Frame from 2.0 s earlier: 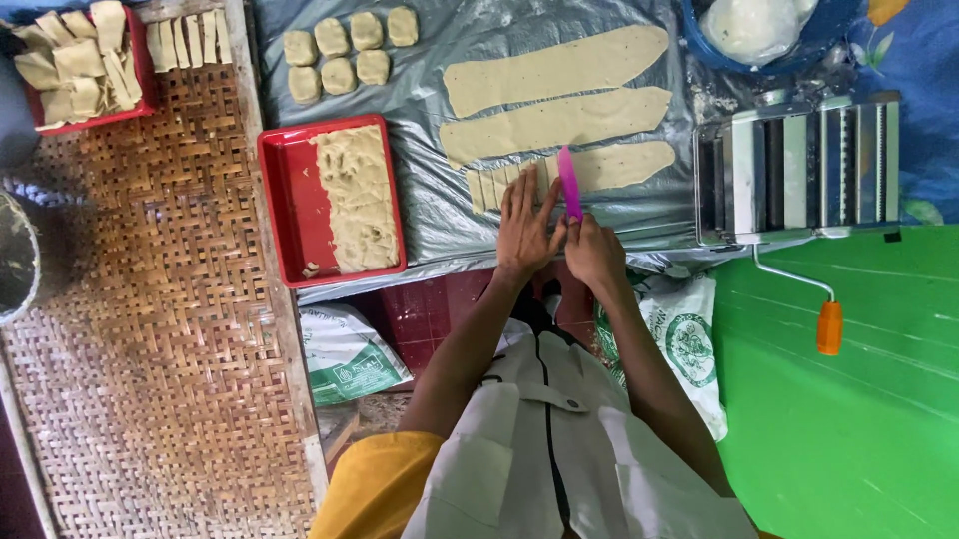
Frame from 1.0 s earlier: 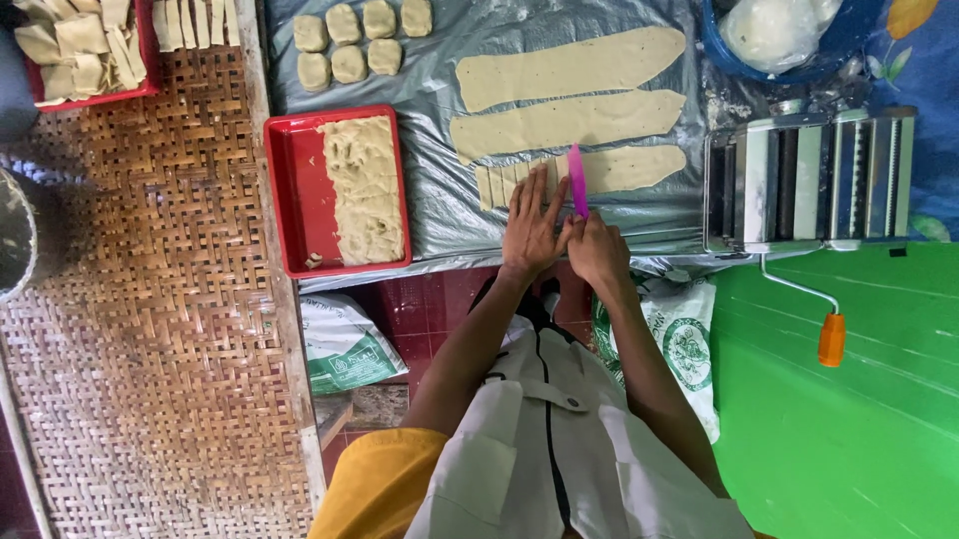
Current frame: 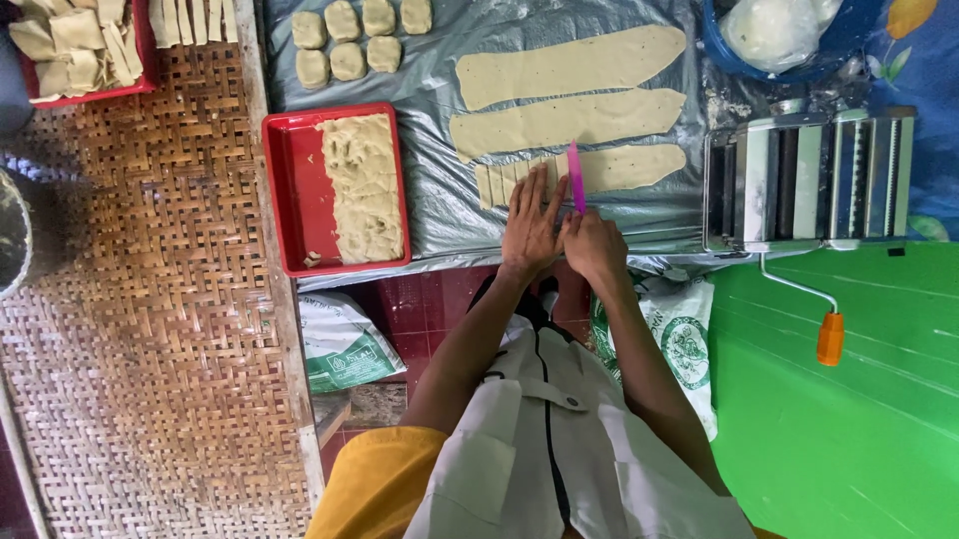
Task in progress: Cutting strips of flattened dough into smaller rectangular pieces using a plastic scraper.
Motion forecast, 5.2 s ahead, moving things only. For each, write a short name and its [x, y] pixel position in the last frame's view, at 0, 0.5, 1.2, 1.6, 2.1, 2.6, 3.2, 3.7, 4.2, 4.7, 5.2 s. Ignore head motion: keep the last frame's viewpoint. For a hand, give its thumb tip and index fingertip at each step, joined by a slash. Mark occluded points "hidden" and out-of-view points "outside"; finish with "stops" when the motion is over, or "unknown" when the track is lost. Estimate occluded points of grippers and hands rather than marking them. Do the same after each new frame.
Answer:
pink plastic scraper: [575, 178] [589, 178] [586, 178] [586, 177] [586, 171] [583, 178] [602, 225] [600, 178] stops
left hand: [571, 215]/[568, 177] [577, 222]/[577, 183] [577, 221]/[579, 183] [577, 221]/[578, 184] [574, 220]/[577, 185] [572, 220]/[576, 186] [575, 219]/[580, 187] [591, 231]/[591, 186] stops
right hand: [570, 218]/[575, 233] [590, 217]/[592, 227] [582, 221]/[586, 232] [579, 217]/[583, 234] [574, 217]/[578, 233] [572, 220]/[575, 233] [594, 265]/[595, 272] [603, 215]/[605, 227] [600, 216]/[603, 226] [594, 218]/[600, 228] [587, 222]/[601, 222]

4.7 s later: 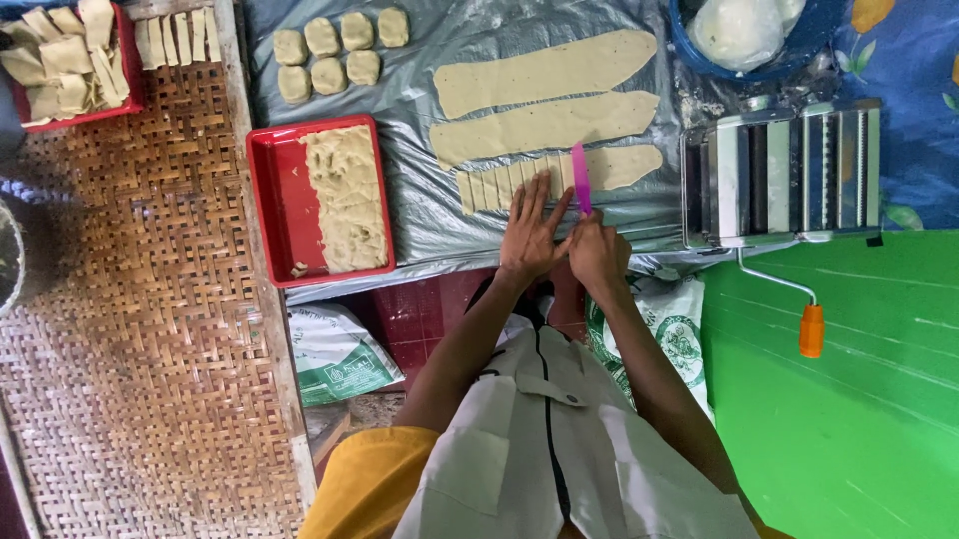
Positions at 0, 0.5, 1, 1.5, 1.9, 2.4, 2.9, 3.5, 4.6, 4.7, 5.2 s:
pink plastic scraper: [581, 178] [579, 174] [580, 172] [586, 216] [593, 181] [585, 189] [582, 189] [581, 188] [593, 180] stops
right hand: [577, 218]/[584, 228] [571, 223]/[585, 223] [573, 213]/[581, 226] [582, 256]/[587, 270] [589, 220]/[597, 234] [587, 225]/[595, 240] [581, 225]/[587, 244] [576, 226]/[583, 244] [590, 217]/[597, 232] stops

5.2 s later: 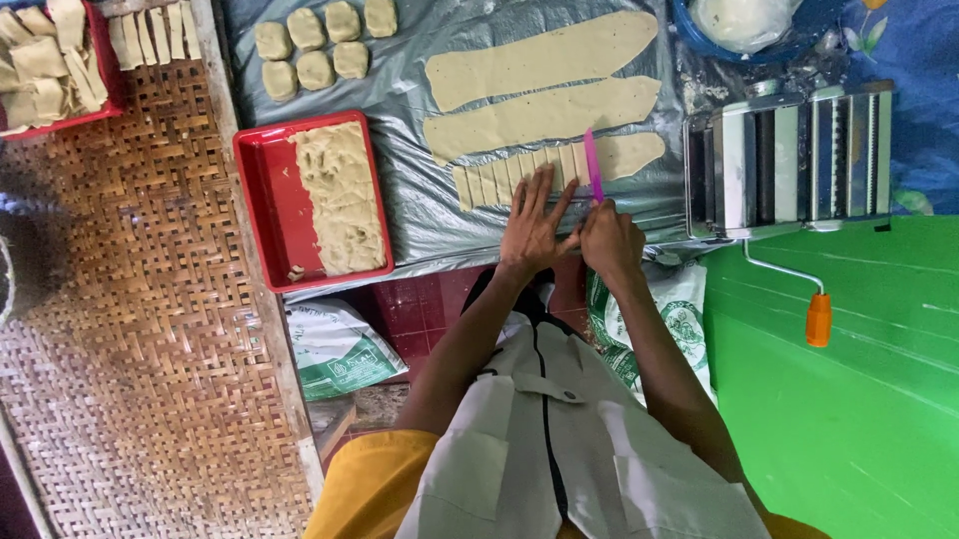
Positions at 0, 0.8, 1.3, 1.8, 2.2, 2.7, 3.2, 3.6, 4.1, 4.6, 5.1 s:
pink plastic scraper: [593, 166] [593, 165] [612, 195] [612, 166] [612, 164] [610, 162] [608, 166] [615, 202] [627, 161] stops
right hand: [592, 207]/[599, 219] [591, 207]/[596, 220] [606, 235]/[610, 251] [613, 200]/[615, 217] [613, 198]/[614, 216] [613, 195]/[615, 212] [609, 199]/[611, 215] [615, 238]/[621, 252] [626, 199]/[632, 202] [623, 203]/[626, 212] [626, 201]/[627, 214]

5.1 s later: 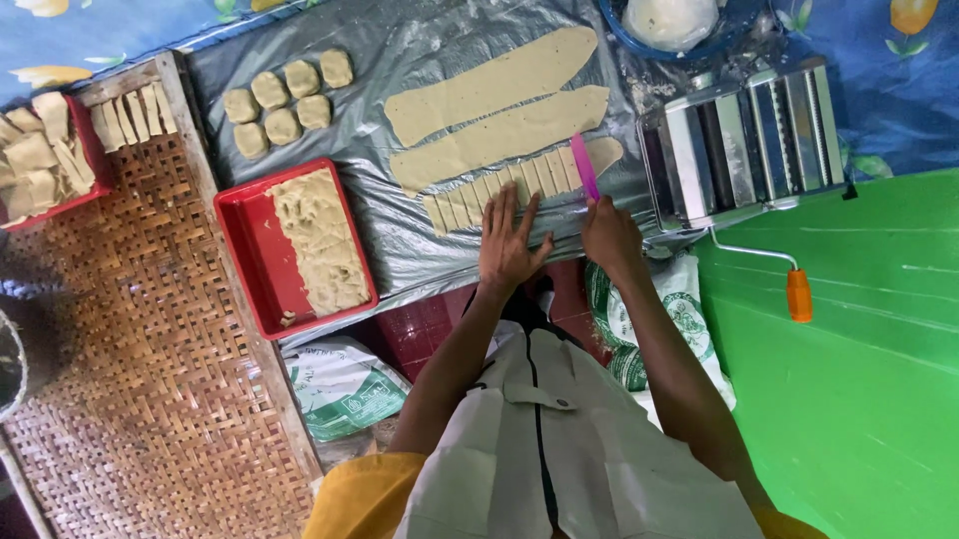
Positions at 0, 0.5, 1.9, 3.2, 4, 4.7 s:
pink plastic scraper: [584, 168] [596, 194] [600, 165] [602, 155] [614, 155] [634, 209]
left hand: [552, 234]/[539, 194] [553, 232]/[539, 193] [554, 236]/[544, 198] [602, 198]/[599, 162] [606, 200]/[602, 160] [614, 148]/[611, 132]
right hand: [588, 202]/[595, 213] [603, 226]/[608, 240] [604, 200]/[612, 211] [606, 192]/[612, 200] [614, 187]/[623, 204] [638, 244]/[632, 255]

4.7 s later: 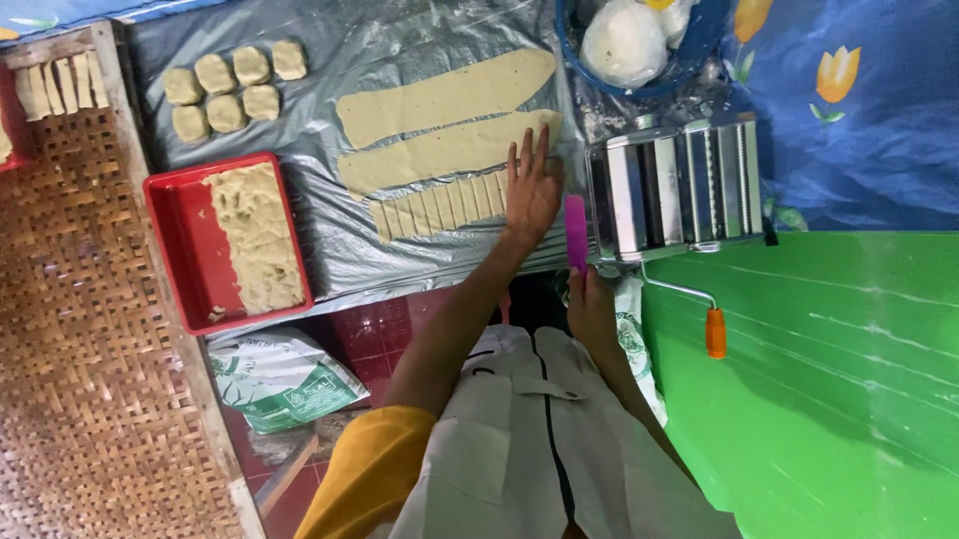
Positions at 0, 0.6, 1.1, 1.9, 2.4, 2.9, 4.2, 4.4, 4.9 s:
pink plastic scraper: [575, 234] [567, 244] [561, 260] [507, 263] [405, 293] [389, 298] [371, 302] [370, 301] [376, 296]
small dough scrap: hidden hidden hidden [449, 215] [350, 322] [275, 333] [244, 320] stops
left hand: [562, 172]/[559, 157] [557, 163]/[551, 157] [555, 176]/[564, 158] [430, 208]/[429, 199] [348, 333]/[335, 322] [263, 335]/[260, 332] [234, 330]/[223, 321] [237, 326]/[223, 326] [229, 330]/[216, 326]
right hand: [576, 268]/[572, 277] [569, 280]/[566, 287] [562, 292]/[560, 298] [515, 296]/[518, 302] [427, 312]/[443, 310] [412, 317]/[424, 312] [384, 327]/[398, 329] [383, 329]/[398, 330] [390, 325]/[404, 329]

